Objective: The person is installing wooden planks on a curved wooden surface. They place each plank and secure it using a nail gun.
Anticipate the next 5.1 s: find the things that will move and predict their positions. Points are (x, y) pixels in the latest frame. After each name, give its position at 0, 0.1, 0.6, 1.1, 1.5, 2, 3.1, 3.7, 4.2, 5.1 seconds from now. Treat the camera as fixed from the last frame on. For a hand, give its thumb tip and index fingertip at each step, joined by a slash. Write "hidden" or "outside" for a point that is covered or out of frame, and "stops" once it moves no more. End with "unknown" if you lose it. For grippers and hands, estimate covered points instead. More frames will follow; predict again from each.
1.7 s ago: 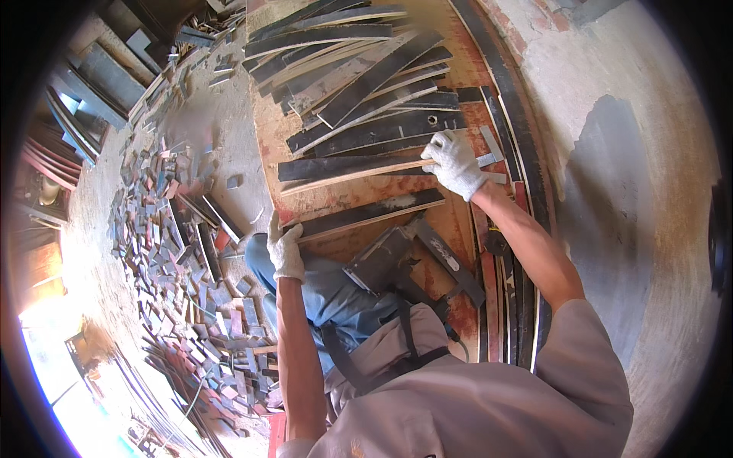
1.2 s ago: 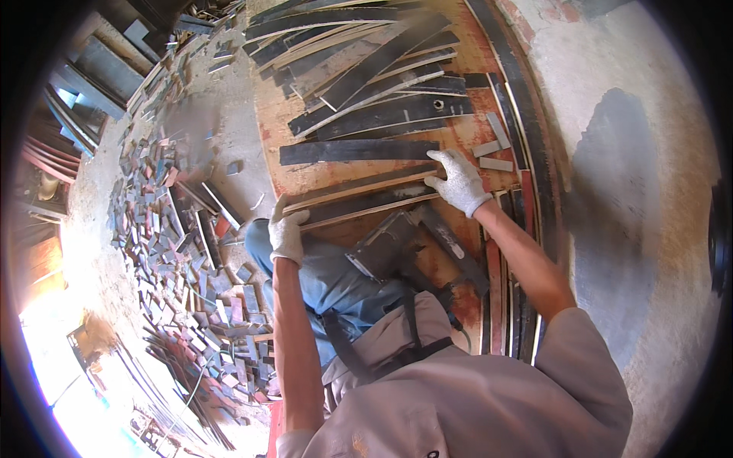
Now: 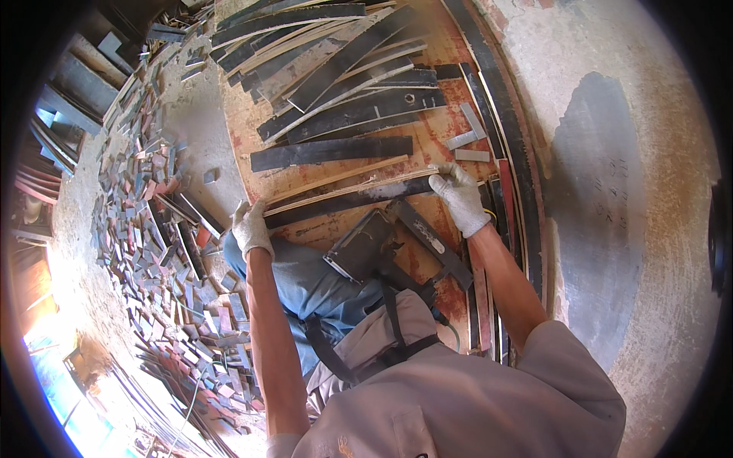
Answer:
nail gun: (378, 248) (378, 248) (378, 248) (378, 248) (378, 248) (378, 248) (378, 248) (378, 248) (378, 248) (465, 195)
black plank with pale smudge: (349, 199) (351, 199) (338, 187) (333, 193) (335, 197) (340, 205) (334, 209) (341, 203) (343, 199) (346, 194)
left hand: (260, 201)/(248, 200) (260, 201)/(250, 201) (248, 201)/(249, 201) (245, 215)/(246, 211) (257, 220)/(252, 215) (258, 228)/(251, 224) (252, 228)/(249, 226) (333, 195)/(328, 187) stops
right hand: (433, 178)/(433, 171) (432, 174)/(431, 169) (429, 160)/(424, 158) (409, 158)/(412, 154) (410, 164)/(411, 158) (415, 174)/(416, 167) (410, 176)/(414, 171) (409, 176)/(414, 176) (384, 281)/(413, 234) (452, 229)/(450, 236)

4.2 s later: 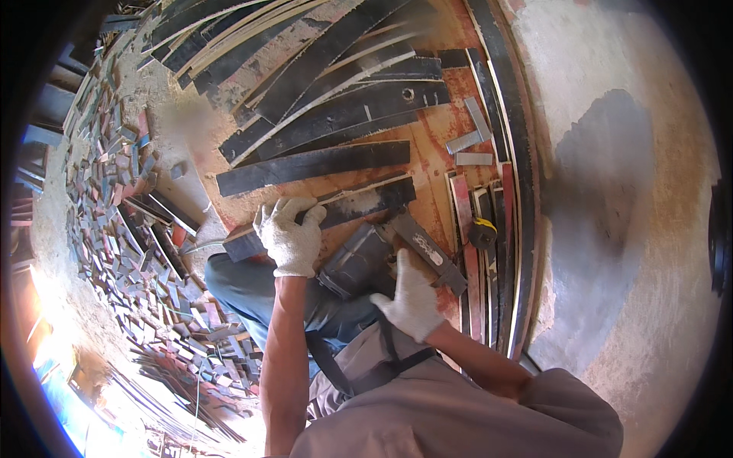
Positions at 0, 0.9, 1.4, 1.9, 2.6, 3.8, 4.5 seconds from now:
nail gun: (369, 263) (473, 230) (468, 225) (465, 227) (441, 228) (423, 239) (431, 247)
left hand: (319, 210)/(311, 204) (318, 207)/(310, 203) (317, 208)/(310, 203) (318, 206)/(311, 204) (320, 207)/(315, 204) (321, 202)/(316, 201) (248, 227)/(230, 243)
right hand: (379, 296)/(407, 246) (455, 262)/(452, 265) (448, 257)/(446, 251) (448, 262)/(445, 259) (424, 256)/(423, 263) (408, 271)/(407, 278) (413, 278)/(416, 264)

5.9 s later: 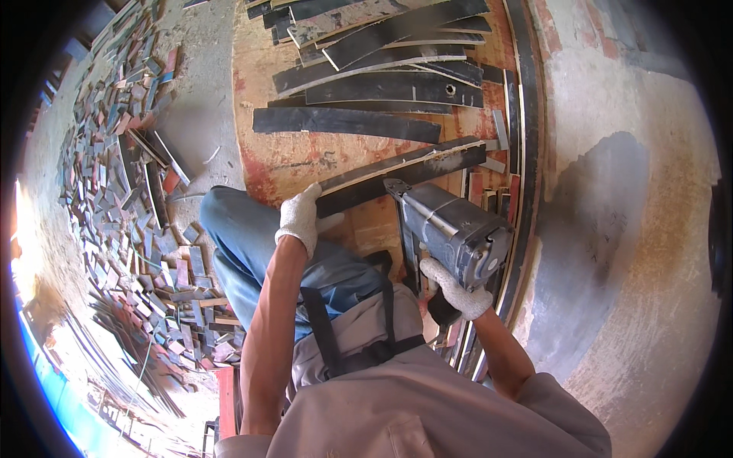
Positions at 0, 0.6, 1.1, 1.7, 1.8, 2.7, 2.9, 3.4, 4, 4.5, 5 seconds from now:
nail gun: (449, 235) (428, 237) (407, 240) (462, 222) (464, 224) (387, 256) (376, 255) (375, 262) stops
black plank with pale smudge: (389, 183) (400, 176) (401, 177) (396, 179) (397, 178) (252, 196) (150, 215) (166, 180) stops
black plywood plank: (387, 164) (389, 161) (395, 162) (393, 163) (392, 162) (253, 175) hidden hidden hidden hidden hidden
dark gray plank: (347, 121) (347, 121) (347, 121) (347, 121) (347, 121) (347, 121) (347, 121) (349, 135) (358, 178) (353, 175) (364, 168)
black plywood plank: (372, 106) (372, 106) (372, 106) (372, 106) (372, 106) (372, 106) (372, 106) (372, 106) (365, 140) (352, 143) (351, 144)
left hand: (316, 182)/(321, 184) (319, 181)/(328, 185) (319, 183)/(325, 188) (318, 182)/(325, 183) (318, 181)/(325, 182) (175, 233)/(164, 213) (106, 257)/(98, 262) (269, 137)/(244, 107) (267, 159)/(259, 149) (260, 159)/(253, 146) (251, 159)/(245, 162)
right hand: (423, 271)/(421, 254) (410, 279)/(403, 258) (399, 285)/(395, 258) (439, 251)/(443, 247) (439, 250)/(443, 244) (388, 273)/(411, 238) (387, 263)/(398, 233) (412, 139)/(448, 111) (426, 138)/(442, 129) (422, 187)/(429, 166) (443, 167)/(447, 153)

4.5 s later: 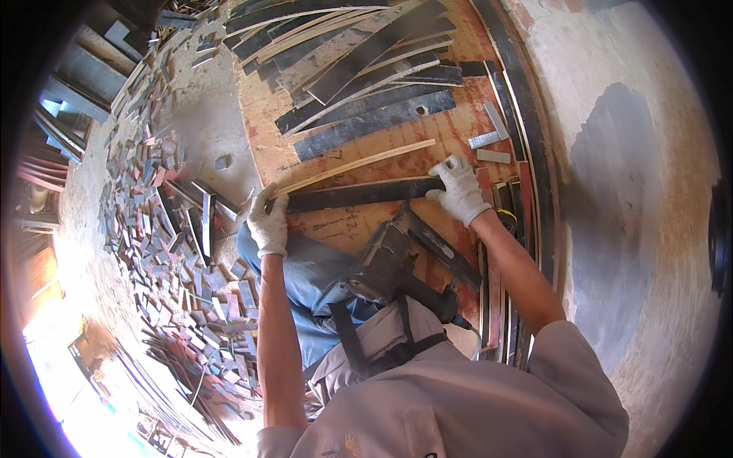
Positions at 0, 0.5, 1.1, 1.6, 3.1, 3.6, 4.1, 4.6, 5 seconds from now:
nail gun: (392, 269) (392, 269) (392, 269) (392, 269) (392, 269) (392, 269) (392, 269) (392, 270) (469, 219)
dark gray plank: (364, 194) (373, 185) (354, 177) (361, 193) (362, 197) (359, 198) (372, 189) stops
black plywood plank: (353, 165) (354, 166) (356, 173) (357, 179) (357, 181) (355, 183) (370, 174) stops
left hand: (282, 193)/(273, 183) (274, 194)/(270, 198) (267, 203)/(266, 199) (283, 214)/(273, 210) (284, 217)/(275, 216) (281, 217)/(272, 216) (365, 185)/(356, 181) (363, 182)/(355, 182) (364, 178)/(355, 180)
right hand: (434, 194)/(435, 172) (445, 170)/(448, 156) (428, 145)/(433, 138) (440, 165)/(442, 158) (443, 168)/(447, 163) (436, 169)/(443, 168) (434, 166)/(444, 167) (411, 297)/(428, 252) (456, 256)/(462, 261)

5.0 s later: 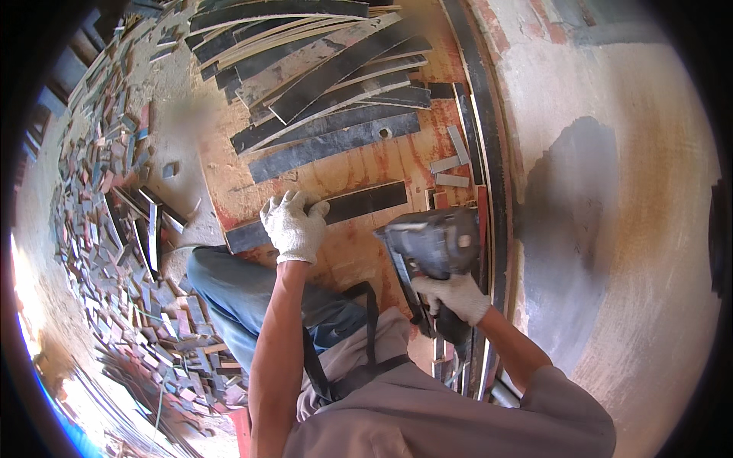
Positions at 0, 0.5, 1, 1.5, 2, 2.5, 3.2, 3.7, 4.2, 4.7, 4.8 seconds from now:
nail gun: (429, 250) (454, 215) (440, 218) (423, 218) (415, 221) (435, 236) (432, 235) (412, 240) (391, 251) (384, 254) (390, 251)
dark gray plank: (329, 211) (329, 211) (327, 211) (327, 211) (310, 215) (358, 215) (357, 214) (356, 213) (358, 207) stops
black plywood plank: (328, 199) (328, 197) (324, 199) (315, 201) (306, 203) (354, 199) (354, 196) (352, 197) (352, 194) stops
left hand: (321, 202)/(311, 203) (322, 204)/(315, 204) (323, 203)/(314, 204) (325, 203)/(316, 203) (256, 211)/(227, 220) (284, 228)/(287, 228) (290, 227)/(294, 227) (288, 228)/(298, 227) stops
right hand: (415, 284)/(420, 287) (441, 252)/(442, 248) (426, 255)/(421, 257) (411, 258)/(411, 266) (404, 254)/(400, 256) (421, 272)/(422, 283) (415, 273)/(411, 260) (397, 280)/(399, 280) (377, 289)/(378, 285) (373, 296)/(372, 282) (377, 297)/(375, 283)

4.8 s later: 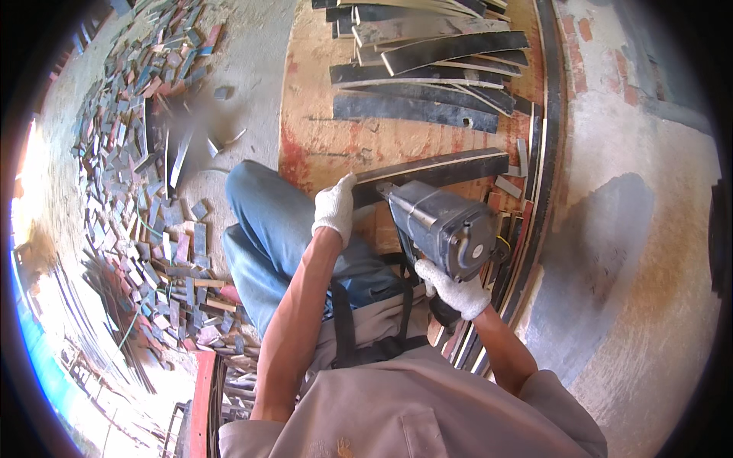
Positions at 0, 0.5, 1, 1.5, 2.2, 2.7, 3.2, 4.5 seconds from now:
nail gun: (440, 231) (386, 256) (381, 251) stops
dark gray plank: (424, 176) (192, 168) (206, 200) stops
black plywood plank: (421, 163) (191, 149) hidden hidden hidden hidden hidden hidden
gray plank with hole: (417, 109) (417, 109) (392, 123) (384, 141) hidden hidden (381, 141) (417, 158)
smooth black plank: (454, 49) (454, 49) (454, 49) (454, 49) (417, 146) (371, 147) (390, 158) (367, 161)
left hand: (349, 177)/(355, 185) (128, 197)/(120, 190) (315, 142)/(303, 103) (304, 138)/(302, 129) (290, 134)/(288, 134) (295, 143)/(280, 135) (297, 159)/(288, 139) (300, 154)/(290, 146)
right hand: (417, 271)/(417, 257) (406, 256)/(408, 242) (450, 159)/(457, 140) (471, 73)/(474, 45) (432, 163)/(433, 134) (431, 149)/(449, 126) (457, 178)/(470, 157) (498, 185)/(498, 181)

